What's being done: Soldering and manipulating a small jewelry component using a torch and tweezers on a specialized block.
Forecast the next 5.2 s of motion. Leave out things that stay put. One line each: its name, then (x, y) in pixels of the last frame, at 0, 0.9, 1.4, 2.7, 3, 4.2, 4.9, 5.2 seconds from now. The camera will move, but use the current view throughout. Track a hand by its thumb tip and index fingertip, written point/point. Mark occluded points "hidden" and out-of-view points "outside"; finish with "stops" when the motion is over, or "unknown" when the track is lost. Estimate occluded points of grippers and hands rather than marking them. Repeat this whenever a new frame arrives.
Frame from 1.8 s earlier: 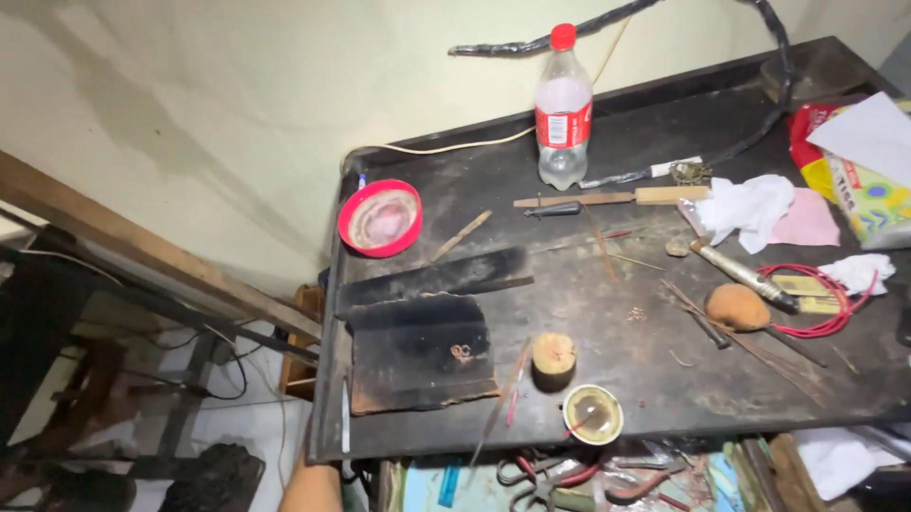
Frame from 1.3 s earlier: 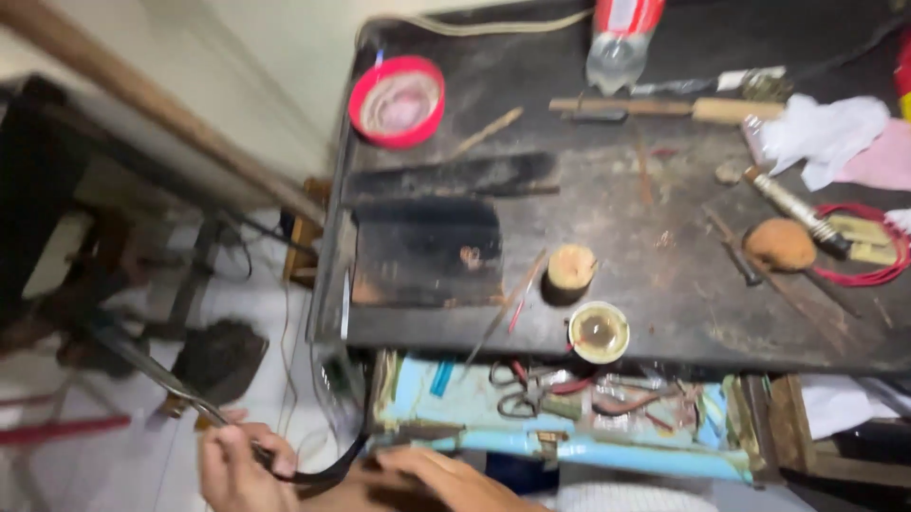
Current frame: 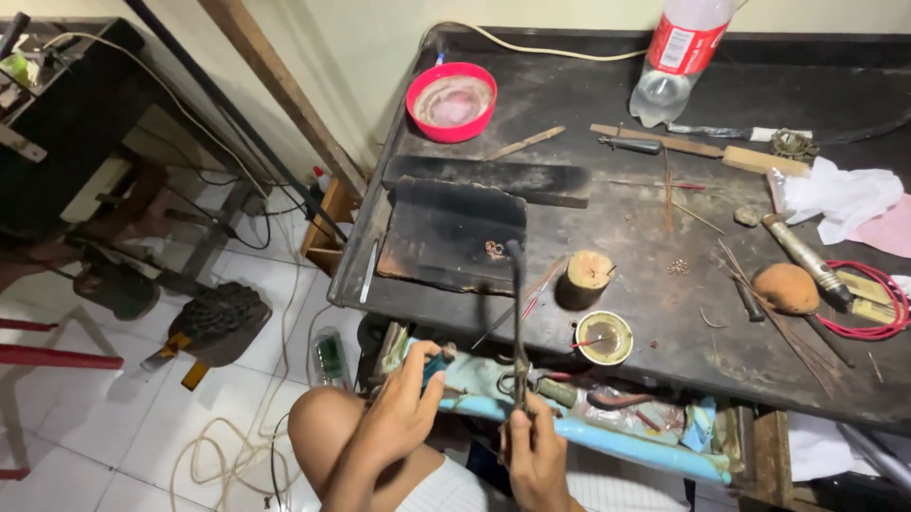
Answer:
metal gas torch: (520, 356) (541, 373) (533, 369) (394, 293) (395, 294) (483, 226) (467, 212) (436, 211)
blue lighter: (434, 366) (510, 307) (501, 305) hidden hidden hidden hidden hidden
small copper jewelry piece: (492, 246) (492, 246) (492, 246) (486, 245) (486, 247) (533, 171) hidden hidden
left hand: (439, 376)/(439, 357) (498, 267)/(526, 317) (495, 264)/(514, 314) (400, 349)/(380, 321) (398, 350)/(390, 321) (473, 268)/(479, 241) (455, 247)/(460, 239) (427, 252)/(430, 245)
right hand: (520, 416)/(514, 396) (525, 456)/(553, 395) (512, 457)/(544, 394) (477, 257)/(497, 213) (483, 252)/(495, 217) (535, 186)/(539, 139) (612, 206)/(621, 196) (562, 213)/(574, 157)

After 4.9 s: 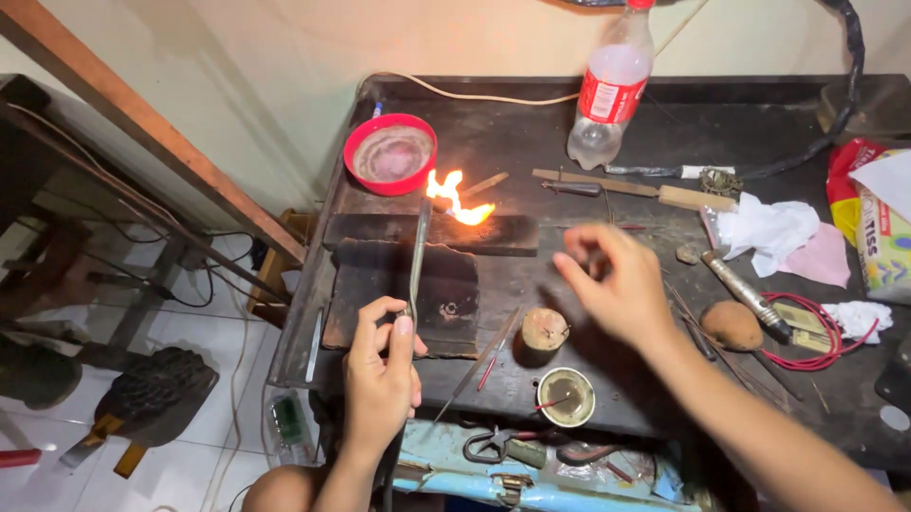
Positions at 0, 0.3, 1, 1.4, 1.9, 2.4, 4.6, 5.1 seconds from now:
metal gas torch: (414, 282) (381, 285) (301, 317) (293, 327) (295, 335) (383, 356) (431, 391) (420, 396)
long black soldering block: (433, 232) (433, 230) (438, 228) (443, 218) (416, 293) (406, 305) (410, 314) (410, 314)
left hand: (404, 322)/(410, 311) (374, 332)/(377, 321) (303, 367)/(304, 350) (297, 379)/(295, 360) (299, 394)/(297, 377) (376, 414)/(378, 395) (413, 462)/(413, 439) (407, 464)/(406, 446)
right hand: (563, 261)/(570, 250) (514, 262)/(521, 204) (513, 248)/(520, 200) (530, 246)/(538, 196) (508, 301)/(504, 250) (498, 314)/(490, 266) unknown

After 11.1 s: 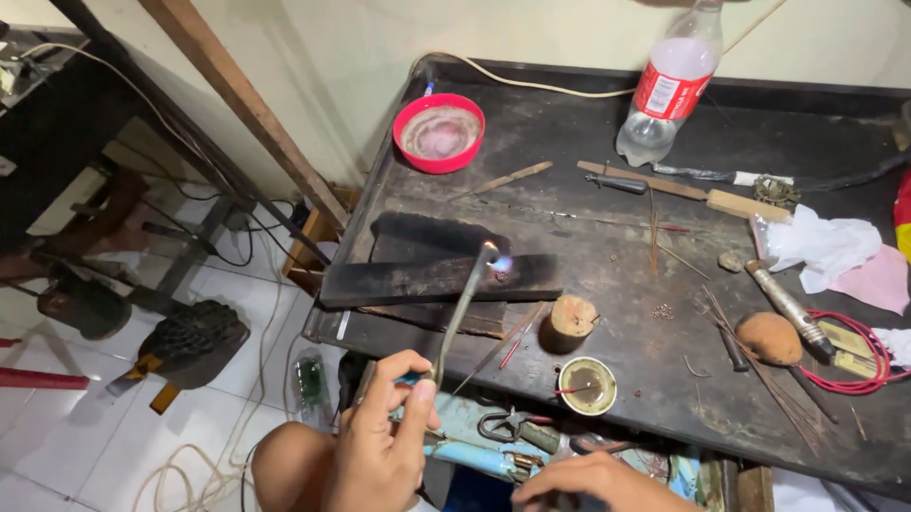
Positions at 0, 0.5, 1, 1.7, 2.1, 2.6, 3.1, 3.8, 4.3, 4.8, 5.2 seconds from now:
metal gas torch: (450, 331) (434, 332) (466, 330) (444, 314) (443, 347) (460, 315) (442, 342) (445, 313) (436, 346) (465, 337) (436, 311)
left hand: (424, 386)/(429, 368) (409, 384)/(413, 368) (440, 384)/(444, 366) (421, 365)/(425, 349) (414, 407)/(416, 385) (433, 371)/(436, 353) (415, 405)/(415, 380) (420, 367)/(424, 354) (407, 407)/(410, 381) (434, 396)/(442, 378) (409, 368)/(408, 355)
right hand: outside/(516, 507) (544, 507)/outside (544, 504)/(567, 511) (545, 500)/(565, 506) (543, 509)/(562, 511) (544, 507)/outside (545, 499)/(565, 507) (542, 503)/(560, 509) (543, 497)/(562, 505) (542, 500)/(557, 505) (543, 500)/(567, 511)

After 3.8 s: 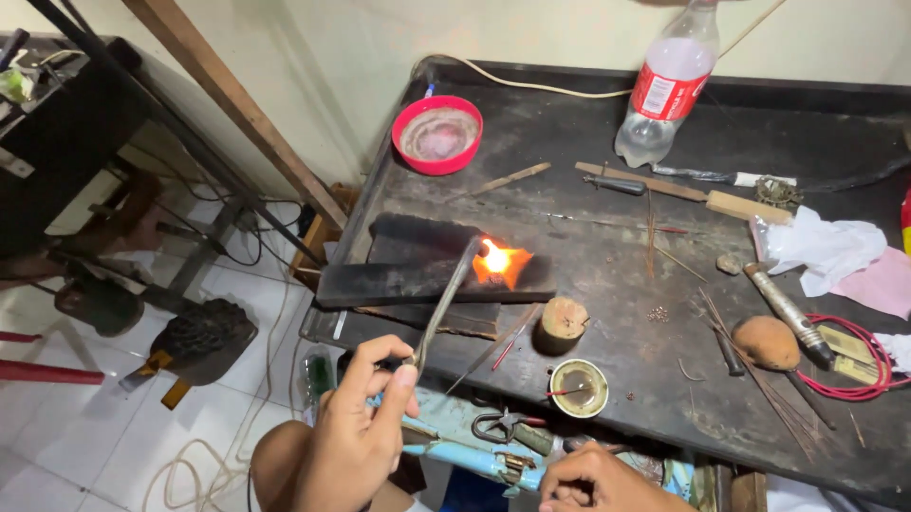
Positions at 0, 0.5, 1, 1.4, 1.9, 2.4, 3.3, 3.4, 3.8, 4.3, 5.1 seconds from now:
metal gas torch: (434, 317) (425, 350) (454, 341) (425, 315) (435, 355) (440, 314) (449, 358) (452, 360) (455, 328) (417, 333) (444, 333)
left hand: (408, 371)/(413, 358) (395, 409)/(399, 384) (422, 399)/(431, 382) (397, 371)/(398, 359) (402, 422)/(407, 404) (412, 373)/(414, 358) (410, 426)/(416, 404) (414, 426)/(421, 406) (423, 388)/(428, 372) (384, 398)/(391, 384) (406, 390)/(411, 372)

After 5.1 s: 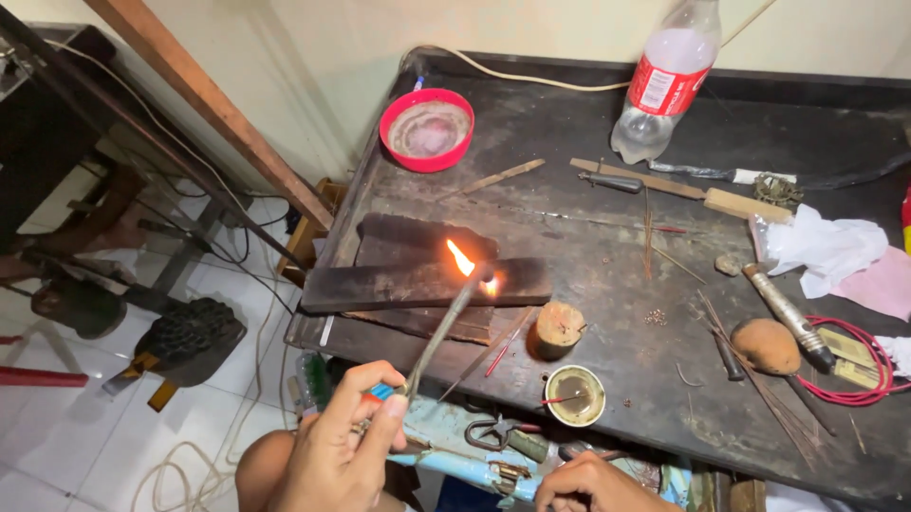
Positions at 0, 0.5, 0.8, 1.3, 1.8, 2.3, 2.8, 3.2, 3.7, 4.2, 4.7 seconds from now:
metal gas torch: (436, 341) (420, 323) (426, 324) (418, 312) (416, 312) (418, 313) (423, 310) (427, 310) (431, 311) (413, 301) (415, 307)
left hand: (395, 403)/(401, 382) (375, 386)/(385, 371) (383, 383)/(390, 373) (376, 370)/(385, 359) (372, 369)/(382, 358) (375, 367)/(385, 357) (382, 366)/(389, 357) (390, 360)/(396, 353) (396, 354)/(401, 349) (370, 358)/(378, 345) (376, 355)/(384, 347)

